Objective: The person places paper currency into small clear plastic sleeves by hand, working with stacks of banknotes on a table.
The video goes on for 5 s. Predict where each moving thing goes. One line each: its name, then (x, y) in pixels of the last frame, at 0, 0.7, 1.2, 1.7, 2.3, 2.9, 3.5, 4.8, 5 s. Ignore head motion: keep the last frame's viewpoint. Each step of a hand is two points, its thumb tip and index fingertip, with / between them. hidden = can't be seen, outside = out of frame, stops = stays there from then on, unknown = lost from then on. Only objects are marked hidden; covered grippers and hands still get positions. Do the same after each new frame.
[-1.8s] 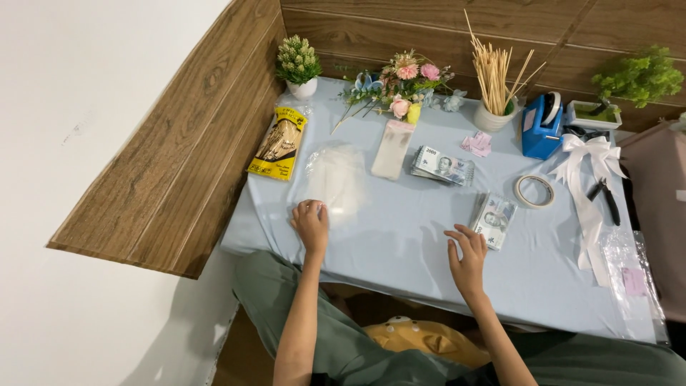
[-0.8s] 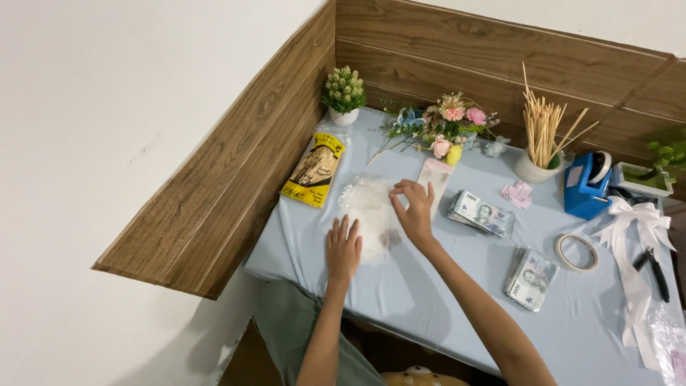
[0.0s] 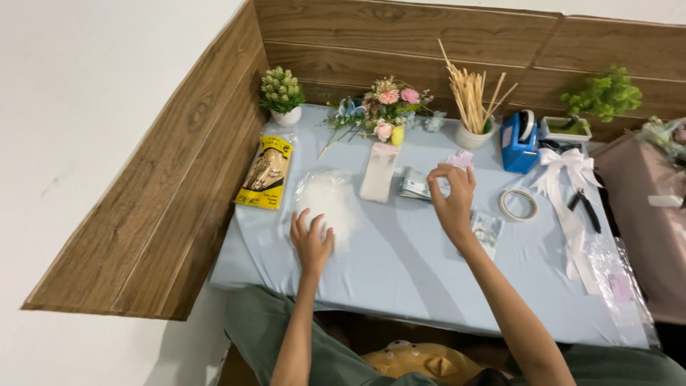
clear plastic sleeve: (437, 184) (407, 272) (428, 259) (410, 240) (409, 233) (399, 221) (394, 222) (389, 233) (389, 231)
2000 rupiah banknote: (420, 184) (420, 184) (420, 184) (420, 184) (420, 184) (433, 179) (435, 181) (439, 234) (441, 233)
left hand: (330, 231)/(323, 217) (390, 254)/(394, 240) (411, 253)/(425, 242) (406, 265)/(408, 239) (411, 233)/(412, 230) (397, 223)/(397, 221) (391, 224)/(391, 221) (393, 230)/(391, 226) (393, 230)/(392, 225)
right hand: (430, 176)/(431, 181) (421, 267)/(420, 258) (447, 230)/(430, 228) (442, 238)/(440, 234) (429, 236)/(430, 234) (446, 188)/(459, 197) (458, 185)/(462, 193) (468, 246)/(470, 242) (471, 245)/(473, 241)

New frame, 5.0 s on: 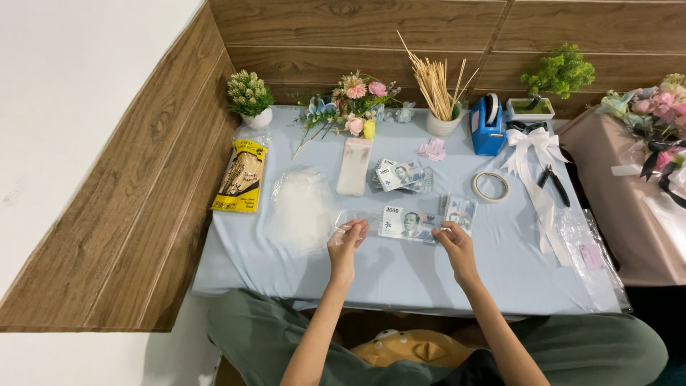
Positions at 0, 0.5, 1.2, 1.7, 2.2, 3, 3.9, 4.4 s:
clear plastic sleeve: (356, 226) (357, 225) (359, 226) (367, 230) (371, 232) (383, 235) (378, 236) (377, 237)
2000 rupiah banknote: (411, 224) (407, 227) (398, 228) (382, 229) (373, 232) (386, 234) (379, 235) (377, 236)
left hand: (359, 225)/(359, 221) (358, 225)/(358, 220) (367, 228)/(364, 224) (374, 228)/(367, 227) (380, 230)/(362, 222) (375, 230)/(371, 230) (377, 234)/(371, 231) (378, 237)/(372, 232)
right hand: (437, 233)/(439, 229) (435, 234)/(434, 231) (422, 232)/(422, 228) (407, 235)/(408, 231) (400, 236)/(398, 235) (401, 238)/(411, 244) (398, 240)/(405, 246) (401, 239)/(405, 243)

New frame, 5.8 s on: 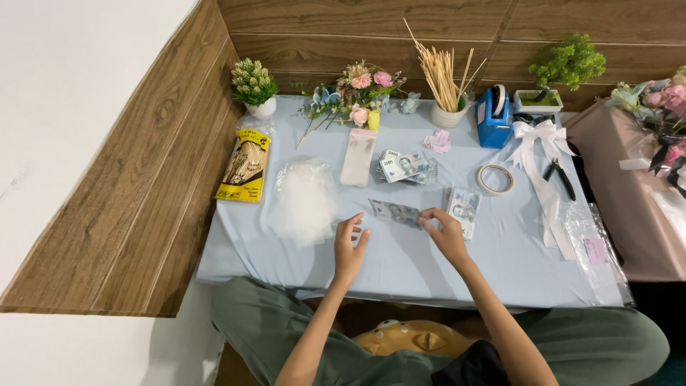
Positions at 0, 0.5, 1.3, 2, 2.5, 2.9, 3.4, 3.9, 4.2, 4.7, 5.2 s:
clear plastic sleeve: (397, 213) (395, 205) (387, 226) (388, 227) (389, 226) (389, 226) (389, 225) (388, 226) (386, 225) (385, 221) (433, 216)
2000 rupiah banknote: (397, 213) (395, 204) (387, 225) (388, 226) (390, 225) (389, 225) (389, 224) (388, 225) (386, 225) (385, 221) (433, 216)
left hand: (367, 230)/(362, 215) (389, 222)/(393, 213) (377, 249)/(378, 248) (378, 246)/(378, 244) (378, 246)/(378, 245) (377, 247)/(377, 244) (377, 246)/(385, 238) (376, 246)/(377, 236) (373, 246)/(379, 237) (379, 244)/(378, 242) (378, 230)/(380, 216)
right hand: (419, 220)/(420, 217) (413, 227)/(407, 216) (395, 250)/(395, 249) (396, 247)/(401, 247) (395, 247)/(403, 246) (395, 246)/(404, 247) (400, 246)/(399, 234) (398, 246)/(401, 236) (397, 246)/(399, 235) (407, 246)/(397, 230) (449, 213)/(451, 212)

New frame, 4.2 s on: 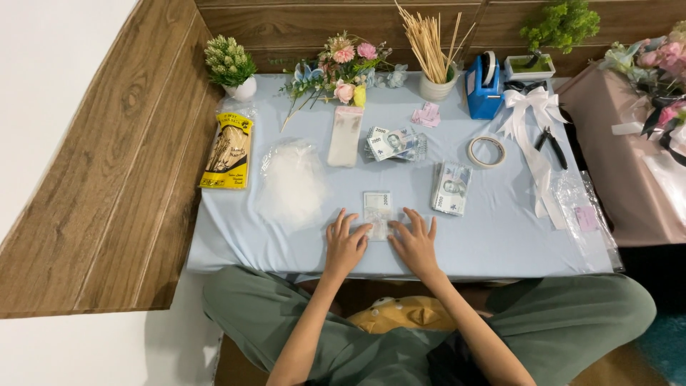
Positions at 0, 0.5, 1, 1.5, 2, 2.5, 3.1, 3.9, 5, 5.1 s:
clear plastic sleeve: (376, 216) (375, 211) (425, 204) (451, 195) (457, 204) stops
2000 rupiah banknote: (376, 216) (375, 211) (425, 204) (451, 195) (457, 204) stops
clear plastic sleeve: hidden hidden hidden hidden hidden hidden (286, 193) (272, 201) (378, 91) (388, 112)
2000 rupiah banknote: (392, 143) (392, 143) (392, 143) (392, 143) (392, 143) (390, 153) (392, 151) (401, 154) stops
left hand: (364, 237)/(369, 227) (370, 234)/(369, 232) (367, 221)/(369, 206) (366, 232)/(366, 218) (366, 233)/(366, 219) (317, 219)/(317, 206) (289, 213)/(286, 202) (297, 213)/(296, 199) (296, 220)/(285, 206) (297, 222)/(284, 208)
right hand: (389, 236)/(391, 224) (399, 235)/(388, 220) (441, 199)/(443, 199) (466, 190)/(473, 182) (393, 172)/(391, 157) (391, 166)/(388, 163) (387, 177)/(387, 161) (289, 203)/(291, 196) (367, 104)/(372, 107) (383, 120)/(386, 124)

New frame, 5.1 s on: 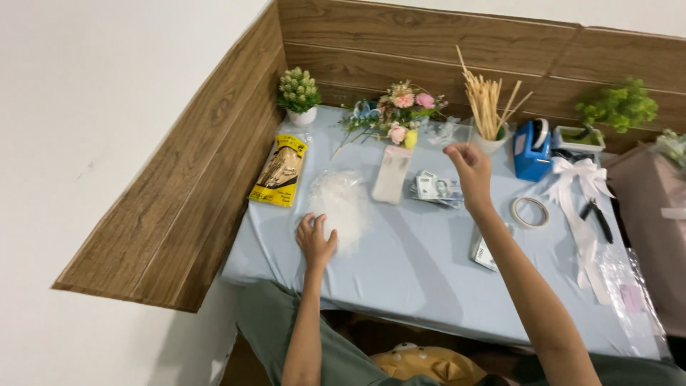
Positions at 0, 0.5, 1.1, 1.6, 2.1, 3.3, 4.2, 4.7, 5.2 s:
clear plastic sleeve: (450, 139) (445, 229) (427, 249) (414, 241) (416, 246) (402, 233) (399, 235) (405, 229) (404, 228)
2000 rupiah banknote: (439, 189) (439, 189) (439, 189) (439, 189) (439, 189) (445, 185) (451, 238) stops
left hand: (335, 232)/(324, 217) (460, 266)/(434, 218) (445, 285)/(421, 227) (422, 252)/(413, 227) (410, 247)/(414, 231) (404, 236)/(395, 221) (401, 232)/(400, 228) (415, 228)/(403, 218) (416, 225)/(405, 218)
right hand: (445, 145)/(446, 150) (433, 243)/(439, 237) (432, 268)/(429, 250) (429, 272)/(427, 246) (446, 248)/(442, 250) (461, 189)/(477, 192) (471, 253)/(471, 239) (474, 256)/(471, 239) (476, 259)/(472, 241)

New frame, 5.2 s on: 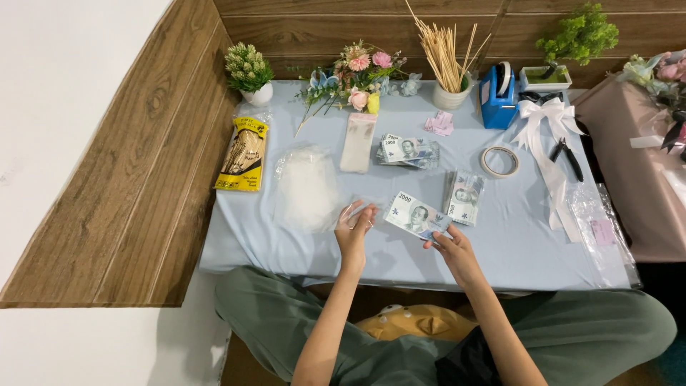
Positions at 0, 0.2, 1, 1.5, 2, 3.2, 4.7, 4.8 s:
clear plastic sleeve: (359, 213) (357, 215) (358, 214) (357, 213) (360, 214) (375, 214) stops
2000 rupiah banknote: (417, 218) (412, 221) (408, 224) (399, 218) (389, 219) (380, 215) stops
left hand: (369, 209)/(361, 202) (371, 209)/(361, 202) (373, 210)/(363, 202) (375, 210)/(364, 200) (381, 213)/(368, 204) (377, 211)/(369, 209) (389, 216)/(375, 207) (393, 213)/(382, 210)
right hand: (436, 234)/(432, 215) (430, 237)/(427, 219) (427, 237)/(423, 221) (418, 229)/(414, 216) (407, 231)/(403, 218) (410, 225)/(405, 226) (407, 227)/(405, 220) (407, 225)/(404, 219)

